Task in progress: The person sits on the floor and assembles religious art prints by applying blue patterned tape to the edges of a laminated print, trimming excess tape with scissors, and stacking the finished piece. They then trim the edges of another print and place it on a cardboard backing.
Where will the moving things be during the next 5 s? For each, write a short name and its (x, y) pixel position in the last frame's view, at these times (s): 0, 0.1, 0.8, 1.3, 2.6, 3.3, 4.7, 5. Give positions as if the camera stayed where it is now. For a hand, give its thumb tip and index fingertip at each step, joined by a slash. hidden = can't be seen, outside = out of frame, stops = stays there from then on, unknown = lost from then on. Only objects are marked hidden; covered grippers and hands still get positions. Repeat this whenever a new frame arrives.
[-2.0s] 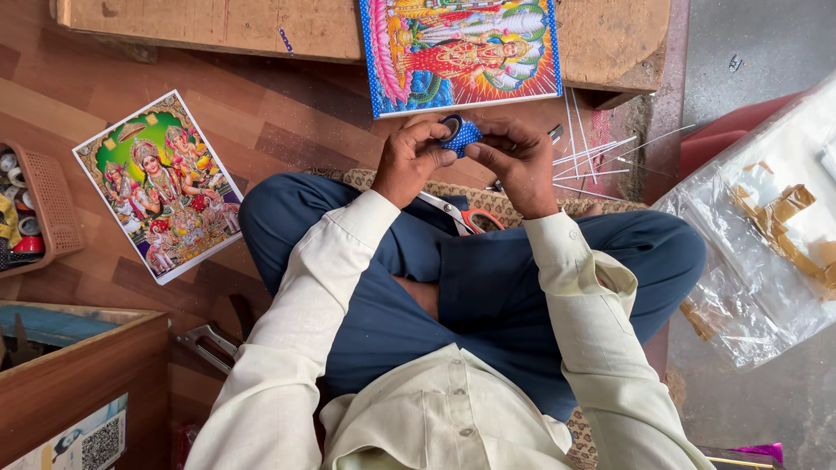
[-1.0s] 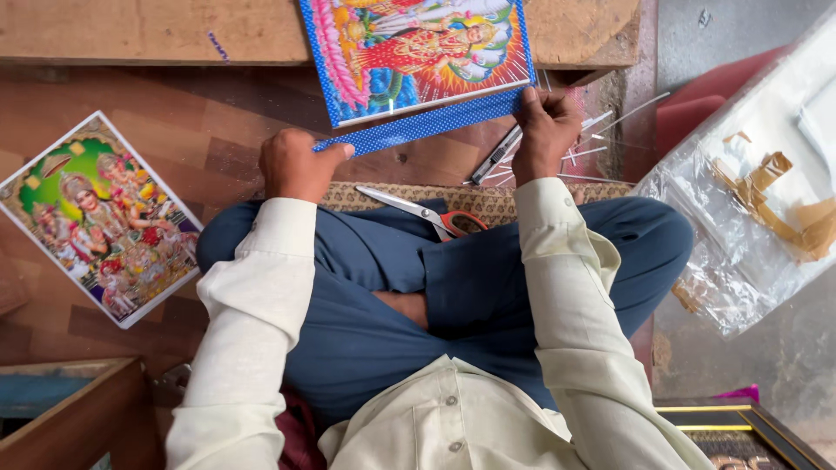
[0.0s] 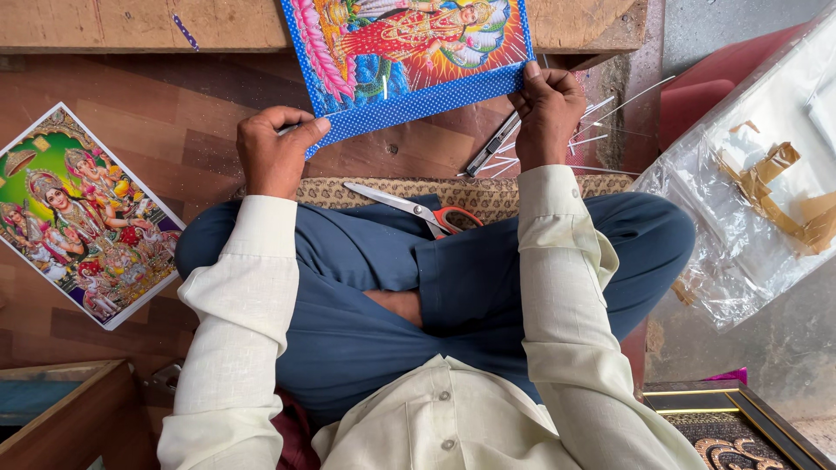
laminated deity print with blue border: (410, 31) (412, 30) (399, 23) (403, 20) (413, 20) outside stops
roll of blue dotted tape: (295, 134) (296, 134) (295, 127) (293, 124) (302, 141) (324, 130) (331, 133) (328, 136)
orange-handled scissors: (425, 213) (425, 213) (425, 213) (425, 213) (425, 213) (424, 203) (380, 188) (383, 192)
left hand: (324, 123)/(314, 121) (325, 124)/(314, 121) (329, 114)/(317, 113) (326, 109)/(317, 112) (325, 109)/(327, 112) (349, 97)/(351, 96) stops
right hand: (536, 62)/(537, 78) (536, 63)/(538, 80) (542, 55)/(546, 74) (540, 54)/(544, 72) (505, 38)/(521, 37) (443, 220)/(442, 209) (379, 204)/(381, 211) (384, 211)/(382, 208)

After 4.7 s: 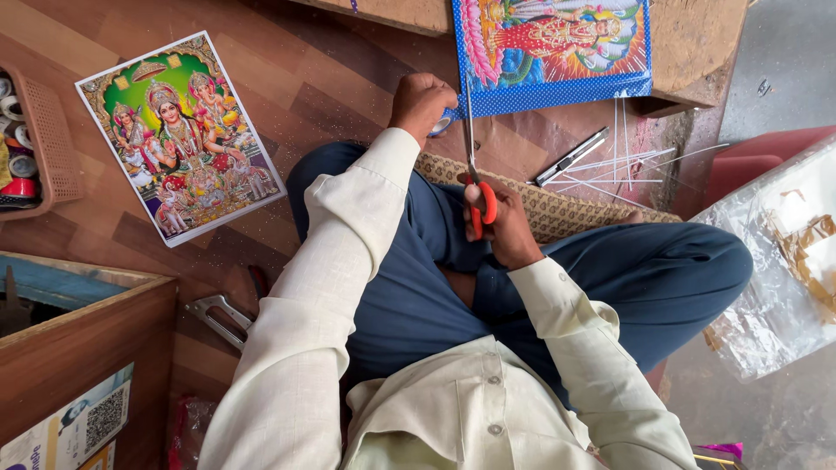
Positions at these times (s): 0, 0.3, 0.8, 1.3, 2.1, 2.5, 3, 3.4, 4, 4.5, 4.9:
laminated deity print with blue border: (551, 26) (551, 26) (551, 26) (551, 26) (551, 19) outside (492, 97) (506, 98) stops
roll of blue dotted tape: (440, 121) (440, 122) (439, 121) (404, 7) outside stops
orange-handled scissors: (474, 176) (475, 180) (473, 176) (498, 206) stops
left hand: (454, 97)/(453, 98) (453, 98)/(453, 98) (452, 97)/(453, 98) (413, 3)/outside (467, 77)/(461, 81) (448, 23)/(432, 8) (452, 73)/(443, 50) (434, 56)/(432, 44) (421, 43)/(420, 51) (435, 38)/(431, 54) (440, 43)/(437, 56)
right hand: (472, 189)/(464, 199) (476, 196)/(465, 197) (467, 192)/(458, 180) (516, 240)/(509, 204) (545, 52)/(545, 45) (594, 68)/(600, 62) (552, 104)/(533, 86) (617, 123)/(637, 75) (626, 106)/(620, 117) (633, 107)/(646, 96) (521, 86)/(539, 71)

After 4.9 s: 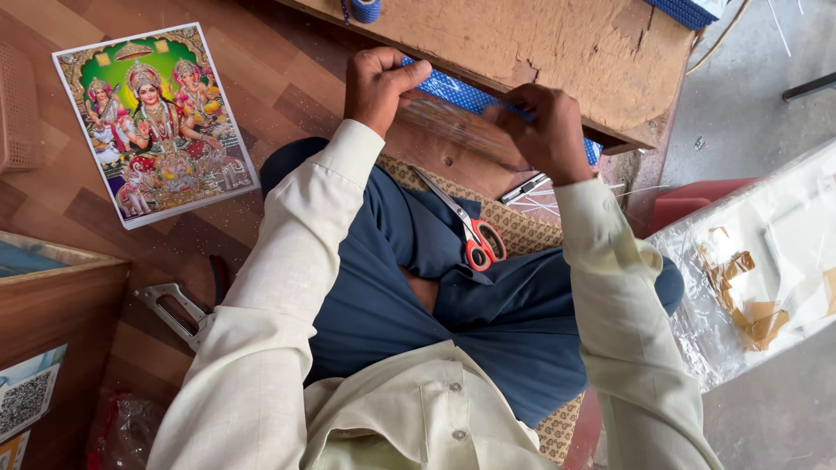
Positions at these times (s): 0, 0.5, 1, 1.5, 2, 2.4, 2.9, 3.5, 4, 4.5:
laminated deity print with blue border: (477, 120) (472, 123) (478, 123) (476, 115) (487, 122) (483, 123) (483, 122) (508, 90) (502, 55) (504, 55)
left hand: (426, 63)/(421, 75) (419, 51)/(417, 74) (423, 63)/(412, 77) (414, 49)/(399, 29) (457, 96)/(473, 95) (427, 81)/(414, 59) (408, 63)/(405, 49) outside (412, 82)/(415, 89) (378, 22)/outside
right hand: (495, 111)/(511, 100) (498, 96)/(511, 105) (495, 113)/(495, 87) (489, 116)/(496, 104) (497, 123)/(497, 108) (567, 143)/(576, 138) (537, 142)/(549, 138) (578, 143)/(561, 154) (569, 123)/(554, 123) (537, 148)/(532, 146)

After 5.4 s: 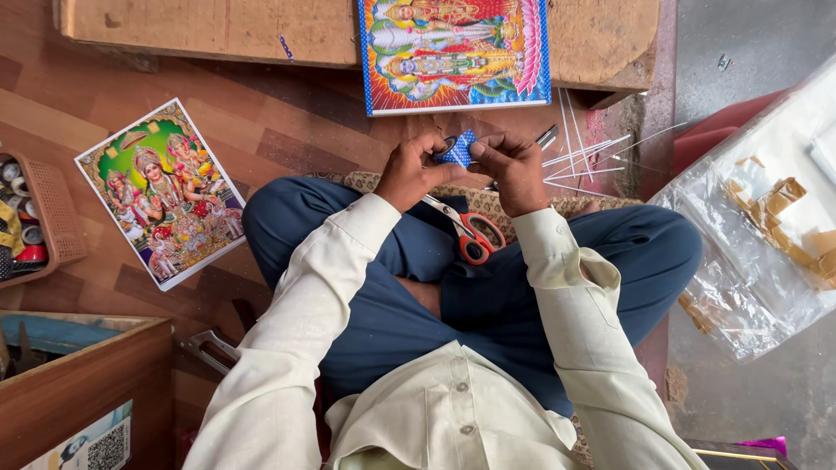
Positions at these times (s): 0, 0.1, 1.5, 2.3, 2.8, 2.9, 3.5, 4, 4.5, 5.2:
laminated deity print with blue border: (453, 39) (453, 39) (457, 65) (459, 65) (462, 66) (462, 66) (462, 68) (461, 69) (460, 60) (466, 55)
roll of blue dotted tape: (455, 150) (450, 148) (354, 125) (355, 127) (354, 121) (355, 121) (356, 122) (352, 134) (355, 136) (369, 144)
left hand: (460, 168)/(447, 159) (463, 164)/(452, 154) (374, 127)/(363, 121) (374, 128)/(365, 124) (377, 122)/(369, 120) (377, 121)/(370, 120) (376, 120)/(370, 120) (374, 122)/(369, 121) (372, 122)/(369, 122) (384, 125)/(385, 127)
right hand: (479, 145)/(477, 146) (473, 146)/(472, 149) (557, 112)/(555, 121) (559, 109)/(555, 120) (565, 106)/(565, 121) (564, 108)/(565, 123) (564, 109)/(566, 125) (558, 105)/(561, 99) (566, 101)/(558, 101) (414, 111)/(449, 101)

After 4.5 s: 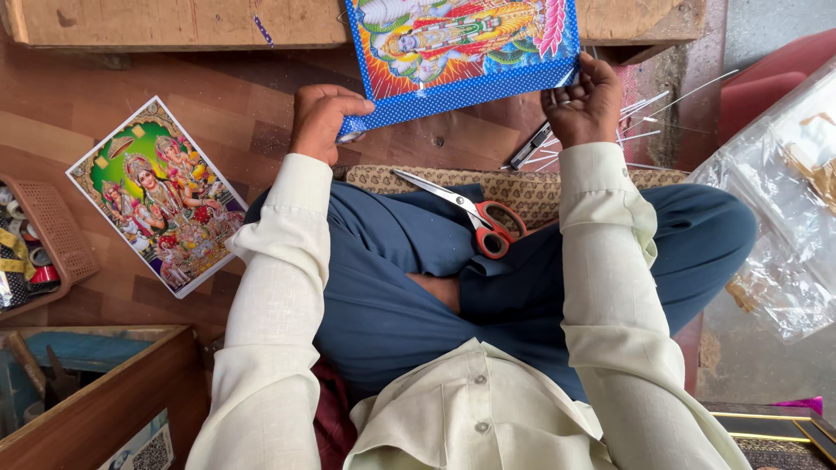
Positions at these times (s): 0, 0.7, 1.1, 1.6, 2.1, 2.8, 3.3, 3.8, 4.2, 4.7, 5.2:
laminated deity print with blue border: (461, 23) (467, 20) (473, 1) (473, 1) (473, 1) (473, 1) (473, 1) outside (519, 15) (449, 83) (464, 79)
roll of blue dotted tape: (347, 128) (364, 133) (379, 124) (382, 124) (382, 125) (378, 124) (282, 8) (263, 18) stops
orange-handled scissors: (468, 208) (469, 203) (470, 200) (475, 224) (426, 177) (431, 173) (472, 203) stops
left hand: (366, 104)/(362, 104) (380, 105)/(381, 107) (399, 94)/(400, 98) (406, 90)/(404, 89) (403, 88)/(403, 88) (394, 88)/(398, 93) outside (416, 66)/(412, 59) (404, 48)/outside (381, 64)/(364, 43) (360, 45)/(354, 31)
right hand: (587, 56)/(578, 56) (411, 88)/(451, 71) (472, 206)/(480, 192) (470, 243)/(477, 213) (424, 194)/(421, 184) (426, 191)/(428, 175) (479, 218)/(482, 183) (485, 28)/(487, 24) (583, 66)/(581, 23) (498, 59)/(492, 40) (593, 57)/(597, 34)

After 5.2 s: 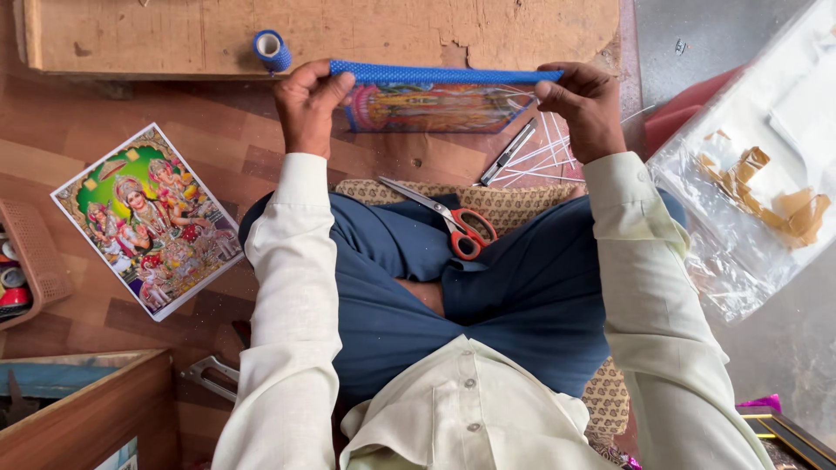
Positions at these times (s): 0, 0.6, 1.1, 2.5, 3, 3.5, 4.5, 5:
left hand: (351, 77)/(346, 66) (344, 68)/(347, 76) (355, 77)/(355, 90) (349, 60)/(349, 85) (416, 105)/(427, 90) (415, 89)/(420, 89) (331, 74)/(342, 70) (321, 6)/(324, 5)
right hand: (542, 87)/(544, 71) (553, 74)/(552, 82) (555, 74)/(558, 87) (436, 73)/(456, 75) (437, 71)/(454, 80) (449, 100)/(446, 83) (554, 60)/(526, 67) (612, 23)/(564, 31)

